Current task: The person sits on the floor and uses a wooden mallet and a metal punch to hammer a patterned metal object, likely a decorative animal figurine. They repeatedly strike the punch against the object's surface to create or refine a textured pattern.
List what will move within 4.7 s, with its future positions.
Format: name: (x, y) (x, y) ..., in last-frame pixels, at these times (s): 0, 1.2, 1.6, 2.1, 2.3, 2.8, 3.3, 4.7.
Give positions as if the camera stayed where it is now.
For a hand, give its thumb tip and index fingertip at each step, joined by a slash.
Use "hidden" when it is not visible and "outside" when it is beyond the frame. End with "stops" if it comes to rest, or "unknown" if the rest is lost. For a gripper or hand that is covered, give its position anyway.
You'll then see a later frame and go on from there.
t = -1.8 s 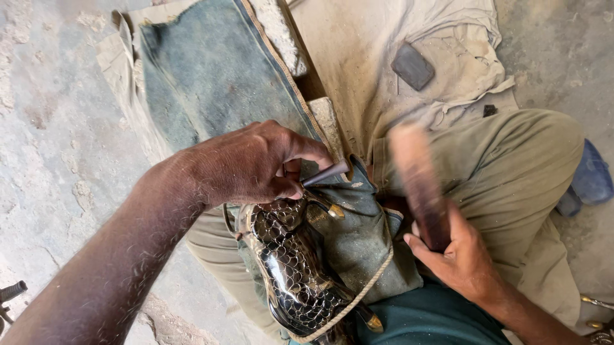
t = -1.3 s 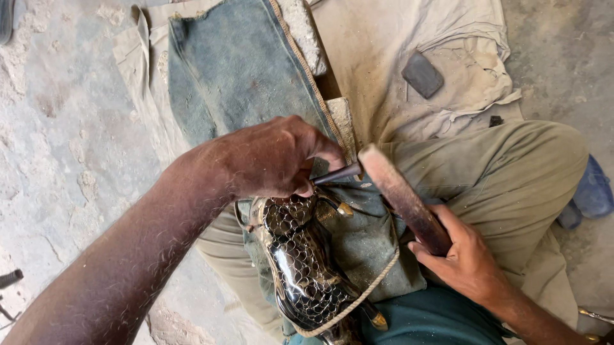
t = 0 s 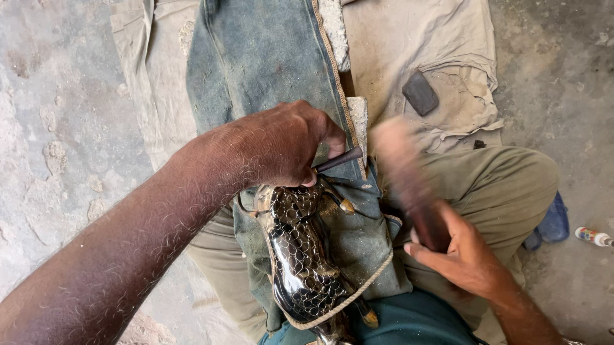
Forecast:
wooden stick mallet: (416, 195) (425, 178) (452, 160) (433, 153) (435, 160) (428, 143) (317, 183) (266, 161)
metal punch: (336, 161) (326, 159) (318, 154) (299, 145) (268, 153) (246, 190) hidden hidden
left hand: (319, 186)/(343, 155) (310, 184)/(334, 148) (303, 182)/(323, 144) (290, 171)/(296, 138) (280, 180)/(268, 159) (274, 196)/(256, 196) (271, 198)/(254, 186) (276, 193)/(257, 191)
right hand: (409, 249)/(412, 217) (418, 231)/(424, 202) (425, 217)/(430, 180) (425, 210)/(430, 169) (420, 212)/(426, 181) (442, 217)/(453, 152) (425, 183)/(377, 139) (353, 154)/(309, 92)

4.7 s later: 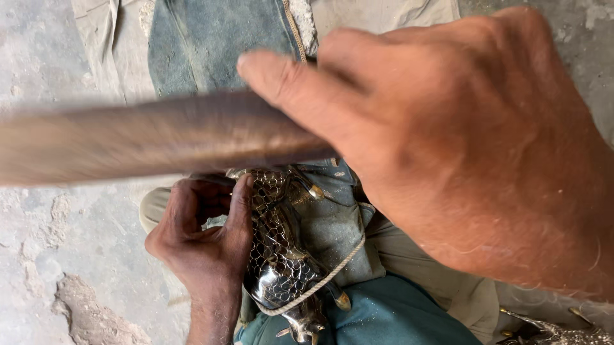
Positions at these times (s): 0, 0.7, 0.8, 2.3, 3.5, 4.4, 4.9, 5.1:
wooden stick mallet: (221, 132) (246, 76) (303, 124) (405, 70) (381, 84) (424, 126) (373, 178) (359, 192)
metal punch: hidden (226, 168) hidden (243, 157) (255, 145) (274, 164) (282, 178) (279, 190)
left hand: (245, 178)/(226, 177) (254, 176)/(238, 169) (256, 178)/(237, 170) (264, 179)/(238, 144) (265, 176)/(252, 143) (277, 191)/(275, 159) (282, 200)/(287, 175) (286, 203)/(296, 179)
right hand: (310, 126)/(263, 62) (334, 133)/(306, 66) (347, 133)/(322, 71) (407, 126)/(400, 38) (414, 146)/(384, 92) (410, 182)/(422, 128) (398, 220)/(409, 187) (396, 222)/(407, 199)

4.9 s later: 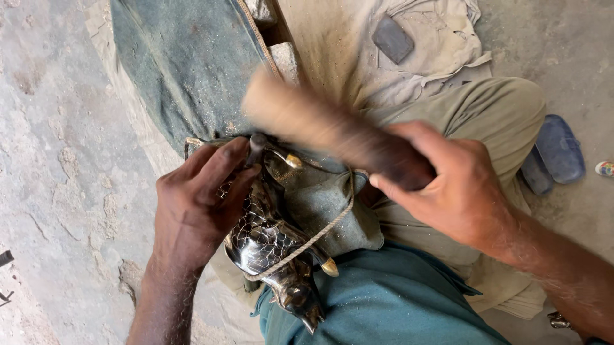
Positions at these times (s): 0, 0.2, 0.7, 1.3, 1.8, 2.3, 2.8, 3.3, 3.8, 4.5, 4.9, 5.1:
wooden stick mallet: (350, 139) (341, 157) (408, 109) (370, 147) (370, 142) (373, 136) (384, 143) (415, 135) (416, 145) (438, 159) (443, 173) (423, 181)
metal punch: (255, 150) (252, 162) (266, 145) (273, 136) (272, 137) (274, 142) (280, 147) (281, 153) (287, 157) (290, 169) (285, 178) (280, 187)
left hand: (260, 173)/(257, 147) (264, 175)/(266, 149) (266, 167)/(270, 135) (261, 161)/(268, 129) (251, 153)/(271, 127) (259, 160)/(274, 136) (260, 167)/(278, 146) (268, 177)/(279, 148) (265, 179)/(287, 144) (273, 185)/(298, 156) (265, 192)/(295, 167) (265, 198)/(298, 176)
right hand: (383, 181)/(390, 143) (385, 184)/(392, 157) (386, 176)/(401, 161) (386, 185)/(390, 165) (388, 184)/(391, 164) (384, 185)/(387, 166) (383, 194)/(386, 177) (377, 195)/(387, 183) (380, 203)/(391, 194) (388, 206)/(398, 194) (397, 208)/(409, 197) (399, 208)/(411, 200)

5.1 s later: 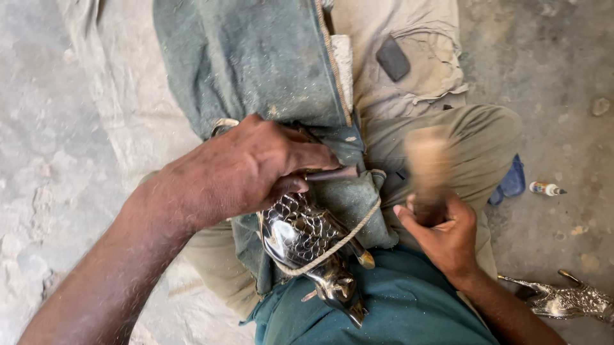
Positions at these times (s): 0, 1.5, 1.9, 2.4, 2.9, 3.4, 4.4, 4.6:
wooden stick mallet: (430, 184) (471, 255) (522, 206) (467, 137) (429, 177) (464, 214) (430, 161) (409, 171)
metal punch: (331, 175) (326, 205) (166, 125) (304, 142) (337, 172) (338, 187) (331, 151) (333, 154)
left hand: (314, 185)/(352, 165) (290, 182)/(327, 200) (204, 137)/(214, 107) (292, 172)/(299, 141) (315, 189)/(346, 159) (317, 197)/(355, 179) (313, 177)/(336, 143) (319, 175)/(343, 139)
right hand: (405, 209)/(417, 201) (415, 200)/(431, 200) (435, 186)/(452, 187) (428, 182)/(445, 150) (406, 206)/(418, 189) (408, 205)/(424, 193) (408, 198)/(417, 181) (406, 199)/(415, 179)

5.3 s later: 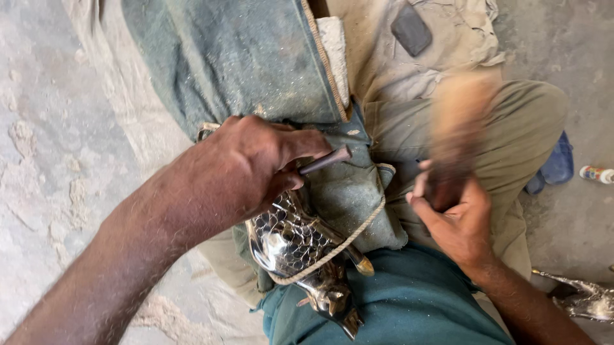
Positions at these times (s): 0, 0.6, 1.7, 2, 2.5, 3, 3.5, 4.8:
wooden stick mallet: (455, 151) (431, 156) (405, 167) (438, 150) (436, 140) (415, 127) (412, 104) (464, 52)
metal punch: (324, 161) (234, 89) (305, 137) (307, 133) (303, 126) (296, 114) (282, 102) (270, 104)
left hand: (304, 181)/(334, 156) (234, 130)/(232, 100) (286, 157)/(322, 132) (276, 133)/(312, 130) (273, 123)/(305, 123) (269, 133)/(297, 109) (262, 131)/(283, 90) (265, 143)/(265, 96)
right hand: (413, 197)/(420, 167) (408, 193)/(413, 159) (406, 197)/(416, 167) (404, 194)/(410, 162) (402, 195)/(405, 164) (407, 188)/(406, 150) (410, 165)/(408, 128) (437, 141)/(429, 90)

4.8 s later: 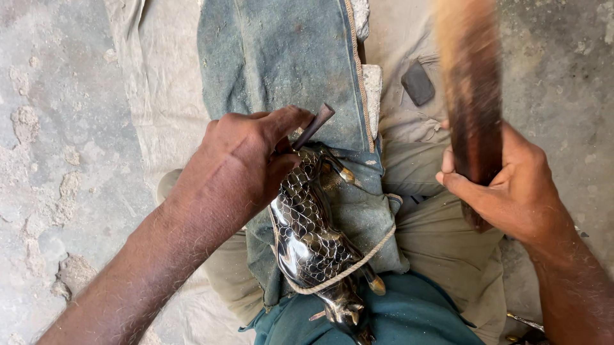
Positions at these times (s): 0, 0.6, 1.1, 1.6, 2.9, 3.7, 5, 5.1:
wooden stick mallet: (474, 110) (417, 142) (437, 120) (443, 133) (429, 168) (399, 162) (439, 290) (439, 290)
metal punch: (313, 127) (310, 128) (301, 133) (293, 145) (278, 157) (273, 165) (248, 267) (255, 272)
left hand: (303, 160)/(309, 120) (298, 158)/(308, 124) (297, 164)/(300, 131) (289, 174)/(292, 136) (280, 190)/(279, 150) (279, 191)/(271, 165) (281, 270)/(269, 251) (300, 276)/(277, 249)
right hand: (445, 180)/(442, 136) (446, 185)/(443, 148) (462, 176)/(462, 124) (458, 185)/(466, 134) (502, 198)/(488, 133) (486, 184)/(476, 120) (451, 272)/(456, 239) (428, 245)/(425, 218)

